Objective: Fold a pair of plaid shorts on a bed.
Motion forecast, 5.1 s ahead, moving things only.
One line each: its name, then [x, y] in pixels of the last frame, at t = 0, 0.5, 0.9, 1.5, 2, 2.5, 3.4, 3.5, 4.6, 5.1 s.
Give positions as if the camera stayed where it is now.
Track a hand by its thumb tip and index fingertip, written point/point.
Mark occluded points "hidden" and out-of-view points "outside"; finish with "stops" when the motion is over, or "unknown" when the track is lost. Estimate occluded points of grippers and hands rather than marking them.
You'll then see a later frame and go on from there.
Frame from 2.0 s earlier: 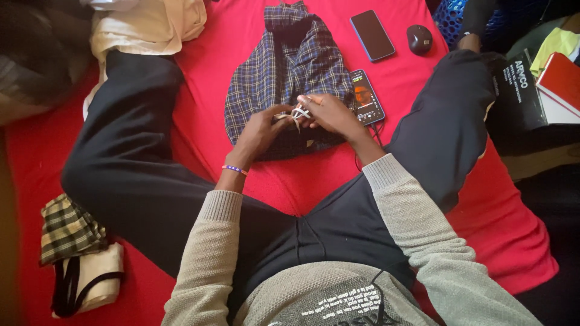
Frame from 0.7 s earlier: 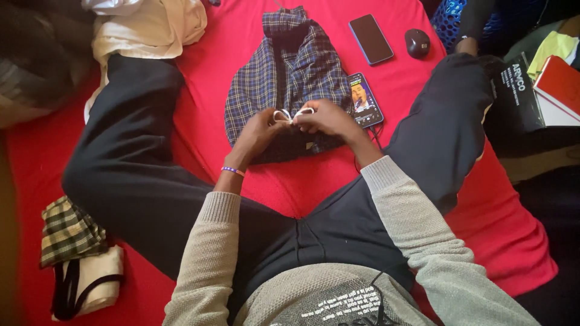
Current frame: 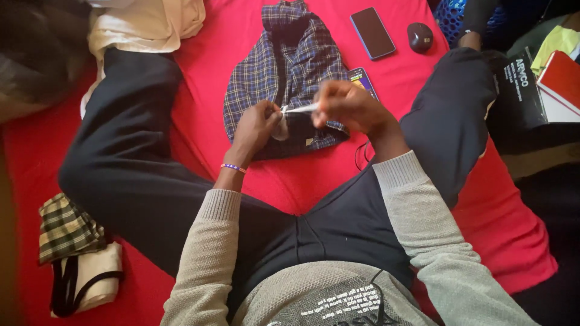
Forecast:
left hand: [279, 114]/[276, 113] [282, 114]/[278, 110] [275, 108]/[271, 105] [277, 109]/[274, 107] [278, 111]/[275, 104] [282, 116]/[279, 113] [274, 106]/[277, 112] [278, 109]/[272, 114] [217, 73]/[216, 86] [292, 138]/[281, 138]
right hand: [323, 100]/[324, 104] [292, 115]/[287, 105] [288, 135]/[285, 136] [286, 143]/[288, 148] [283, 111]/[283, 103] [298, 92]/[304, 104] [293, 116]/[297, 120] [299, 113]/[298, 118] [323, 67]/[326, 51] [291, 120]/[299, 122]

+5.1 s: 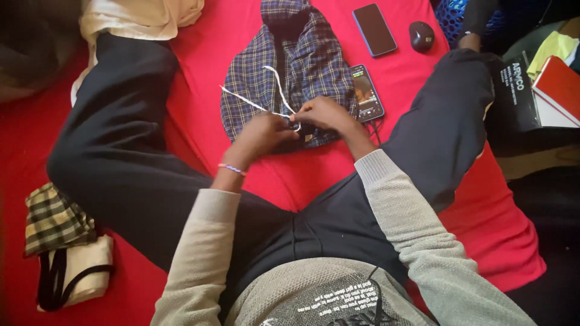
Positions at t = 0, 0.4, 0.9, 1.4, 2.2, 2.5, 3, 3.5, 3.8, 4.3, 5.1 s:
left hand: [294, 135]/[283, 135] [295, 124]/[293, 127] [285, 112]/[283, 116] [294, 120]/[288, 118] [290, 113]/[288, 109] [286, 110]/[282, 104] [284, 110]/[284, 103] [273, 93]/[281, 101] [237, 90]/[239, 106] [259, 115]/[255, 122] [285, 101]/[288, 107]
right hand: [293, 117]/[301, 119] [300, 109]/[303, 114] [298, 98]/[296, 105] [290, 104]/[292, 112] [294, 99]/[290, 104] [291, 106]/[290, 116] [290, 113]/[289, 118] [299, 111]/[298, 112] [346, 111]/[341, 109] [316, 108]/[322, 112] [301, 110]/[304, 113]

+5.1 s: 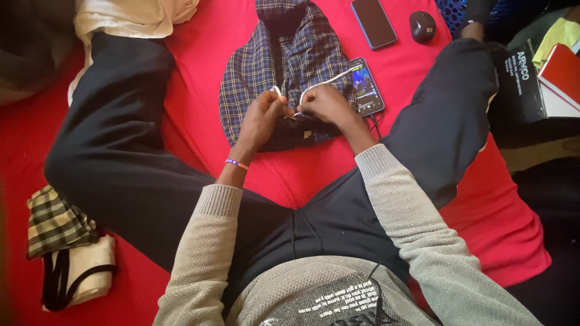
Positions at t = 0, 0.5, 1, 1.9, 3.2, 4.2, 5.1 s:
left hand: [283, 96]/[285, 103] [280, 96]/[281, 100] [282, 104]/[279, 105] [286, 108]/[281, 107] [285, 121]/[279, 119] [293, 123]/[301, 122] [287, 104]/[278, 105]
right hand: [299, 106]/[302, 109] [296, 89]/[293, 95] [291, 92]/[291, 97] [291, 108]/[290, 113] [322, 108]/[321, 112] [299, 134]/[298, 137] [288, 100]/[288, 105]

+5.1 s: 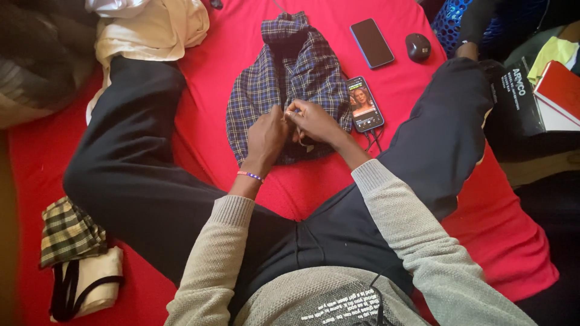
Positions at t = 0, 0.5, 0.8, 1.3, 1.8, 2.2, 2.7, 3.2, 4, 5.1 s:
blue plaid shorts with white drawstring: [289, 89] [290, 89] [291, 89] [291, 89] [290, 89] [288, 87] [290, 90] [288, 89] [289, 87] [292, 65]
left hand: [286, 116]/[278, 118] [288, 121]/[283, 122] [289, 124]/[294, 130] [286, 121]/[291, 127] [288, 121]/[290, 125] [281, 122]/[279, 126] [291, 141]/[284, 140] [282, 124]/[277, 115] [282, 124]/[281, 114] [181, 107]/[173, 85]
right hand: [287, 113]/[287, 118] [290, 115]/[291, 118] [299, 106]/[300, 103] [295, 125]/[298, 123] [304, 113]/[311, 117] [316, 117]/[326, 120] [309, 116]/[315, 120] [296, 132]/[296, 140] [295, 125]/[303, 120] [405, 64]/[398, 39]

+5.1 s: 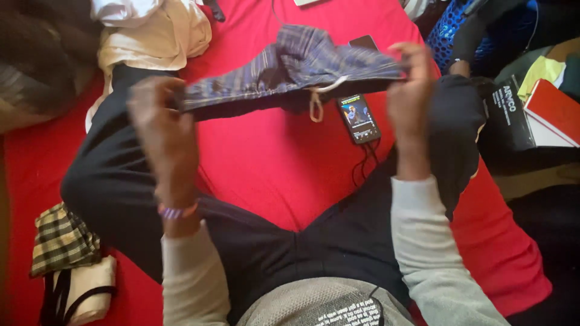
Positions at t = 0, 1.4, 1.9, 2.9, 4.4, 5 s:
blue plaid shorts with white drawstring: [295, 72] [268, 81] [265, 69] [271, 73] stops
left hand: [186, 109]/[179, 88] [227, 141]/[215, 136] [195, 113]/[187, 114] [245, 109]/[244, 98] [281, 118]/[274, 112] [279, 117]/[273, 111]
right hand: [402, 76]/[395, 52] [337, 117]/[338, 111] [347, 108]/[352, 106] [320, 103]/[312, 85] [291, 125]/[287, 116] [293, 123]/[287, 113]

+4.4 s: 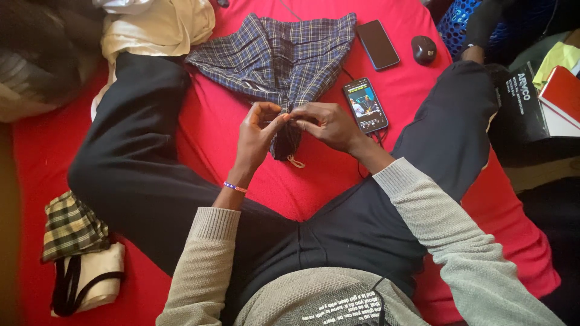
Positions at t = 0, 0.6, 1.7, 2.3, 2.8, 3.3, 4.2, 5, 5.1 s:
left hand: [285, 117]/[279, 110] [283, 116]/[277, 110] [283, 119]/[282, 113] [284, 122]/[285, 115] [287, 127]/[287, 120] [296, 134]/[286, 117] [292, 123]/[285, 120] [284, 120]/[282, 127] [289, 123]/[286, 123]

